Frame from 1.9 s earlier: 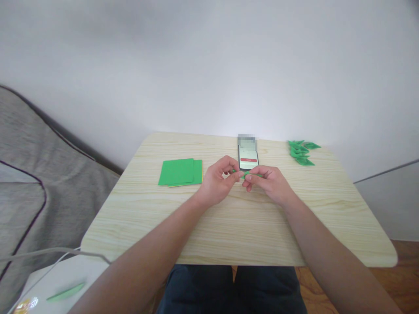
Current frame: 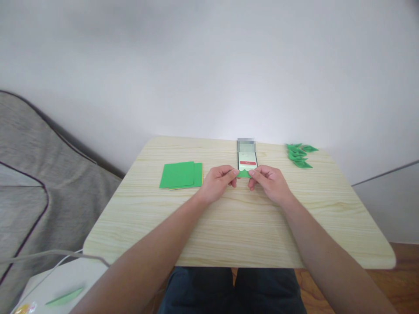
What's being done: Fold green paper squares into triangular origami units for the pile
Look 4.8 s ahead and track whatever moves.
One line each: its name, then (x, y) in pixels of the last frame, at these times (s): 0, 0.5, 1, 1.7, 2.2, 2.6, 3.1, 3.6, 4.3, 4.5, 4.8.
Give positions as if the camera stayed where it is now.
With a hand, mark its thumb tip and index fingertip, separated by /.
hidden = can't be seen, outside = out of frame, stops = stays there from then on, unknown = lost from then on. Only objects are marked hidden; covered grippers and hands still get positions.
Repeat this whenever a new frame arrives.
folded green origami unit: (244, 174) (245, 175) (244, 175) (244, 185) (244, 187) (245, 188) (246, 185) (311, 163) (309, 150) stops
left hand: (240, 170)/(237, 184) (242, 173)/(237, 186) (239, 176)/(238, 176) (237, 185)/(237, 186) (236, 184)/(243, 186) (239, 183)/(243, 186) (237, 178)/(239, 179) stops
right hand: (250, 172)/(251, 182) (248, 177)/(247, 181) (249, 175)/(248, 173) (251, 186)/(249, 184) (250, 187)/(247, 186) (248, 189)/(244, 187) (249, 186)/(247, 187) (310, 165)/(306, 164) (314, 153)/(308, 151) (316, 153)/(311, 150) (321, 152)/(316, 150)

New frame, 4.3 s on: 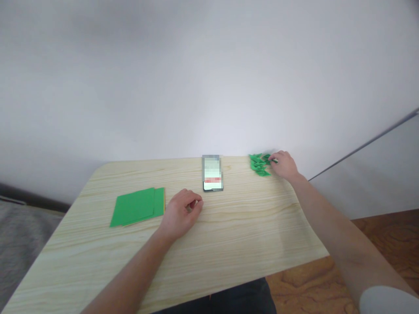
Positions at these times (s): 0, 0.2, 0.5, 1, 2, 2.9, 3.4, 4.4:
left hand: (201, 202)/(202, 205) (201, 202)/(201, 205) (200, 201)/(202, 205) (177, 218)/(182, 205) (143, 222)/(143, 206) (114, 235)/(135, 213) (116, 232)/(134, 216) (125, 218)/(134, 209)
right hand: (273, 162)/(269, 160) (274, 161)/(270, 158) (276, 161)/(273, 160) (225, 194)/(221, 193) (154, 220)/(156, 209) (153, 220)/(156, 209) (153, 216)/(156, 210) (150, 218)/(155, 209)

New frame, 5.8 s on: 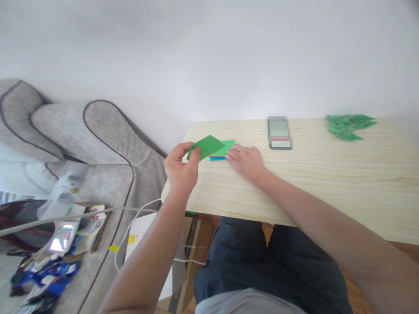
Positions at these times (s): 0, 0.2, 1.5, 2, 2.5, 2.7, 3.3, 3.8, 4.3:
green paper square: (206, 147) (202, 148) (291, 185) (286, 184) (281, 185) (279, 183) stops
left hand: (196, 149)/(197, 147) (194, 151)/(194, 148) (273, 188)/(281, 188) (270, 195)/(278, 195) (267, 194)/(277, 189) (265, 194)/(275, 189) (266, 198)/(277, 193) stops
right hand: (228, 156)/(228, 154) (228, 157)/(229, 154) (305, 201)/(298, 199) (291, 186)/(287, 186) (281, 185)/(283, 186) (280, 184)/(282, 186) stops

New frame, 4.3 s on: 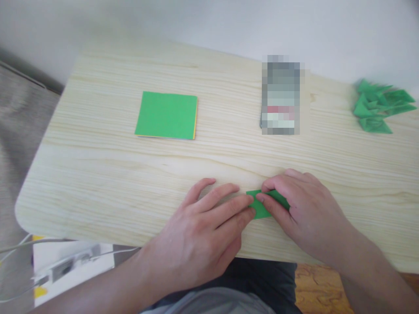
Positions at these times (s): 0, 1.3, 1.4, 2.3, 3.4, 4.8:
green paper square: (264, 203) (271, 202) (271, 202) (272, 202) (274, 206) (294, 265)
left hand: (240, 228)/(261, 218) (253, 220)/(262, 217) (252, 220)/(262, 217) (253, 220)/(256, 222) (258, 225)/(255, 223) (266, 270)/(258, 247)
right hand: (260, 198)/(264, 197) (281, 196)/(284, 187) (282, 196)/(285, 188) (282, 194)/(287, 182) (297, 209)/(312, 191) (314, 292)/(315, 269)

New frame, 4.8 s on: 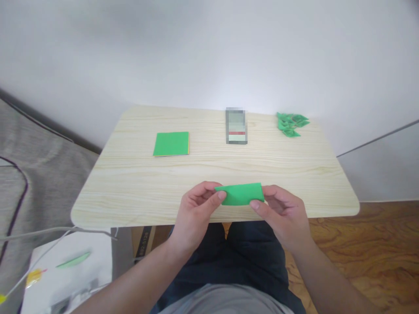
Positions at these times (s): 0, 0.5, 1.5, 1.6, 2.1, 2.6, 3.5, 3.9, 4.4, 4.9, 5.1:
green paper square: (240, 194) (237, 200) (244, 205) (244, 206) (246, 206) (247, 208) (240, 191) (239, 196) (237, 191) stops
left hand: (226, 195)/(223, 190) (230, 191)/(232, 190) (241, 193)/(238, 175) (243, 196)/(241, 179) (241, 191)/(242, 186) (239, 185)/(238, 189) (230, 192)/(224, 184) (242, 196)/(238, 195) (240, 191)/(236, 190) (239, 189)/(234, 186) (241, 190)/(234, 186)
right hand: (252, 205)/(252, 196) (249, 202)/(250, 196) (256, 196)/(254, 201) (256, 196)/(254, 201) (256, 197)/(257, 204) (256, 194)/(256, 203) (254, 202)/(258, 202) (251, 203)/(256, 201) (257, 196)/(260, 191) (256, 195)/(255, 186) (255, 195)/(254, 186)

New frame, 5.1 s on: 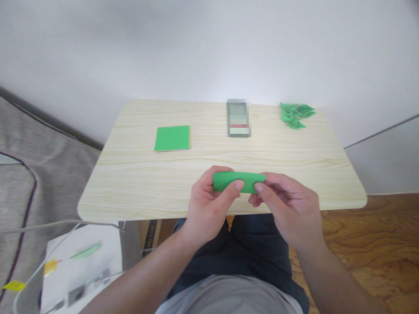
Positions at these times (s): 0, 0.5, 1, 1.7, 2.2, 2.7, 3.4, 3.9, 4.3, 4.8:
green paper square: (240, 181) (248, 169) (247, 163) (241, 164) (248, 168) (249, 172) (249, 175) (252, 179) stops
left hand: (243, 183)/(237, 179) (246, 180)/(241, 175) (249, 176)/(258, 189) (240, 172)/(244, 182) (240, 173)/(250, 185) (243, 174)/(247, 189) (246, 180)/(249, 194) (243, 180)/(252, 195) (251, 183)/(257, 193) (261, 195)/(259, 192)
right hand: (259, 187)/(257, 178) (255, 183)/(256, 189) (254, 180)/(251, 189) (253, 190)/(250, 189) (257, 197)/(254, 193) (255, 209)/(255, 200) (266, 205)/(257, 205) (262, 205)/(259, 216) stops

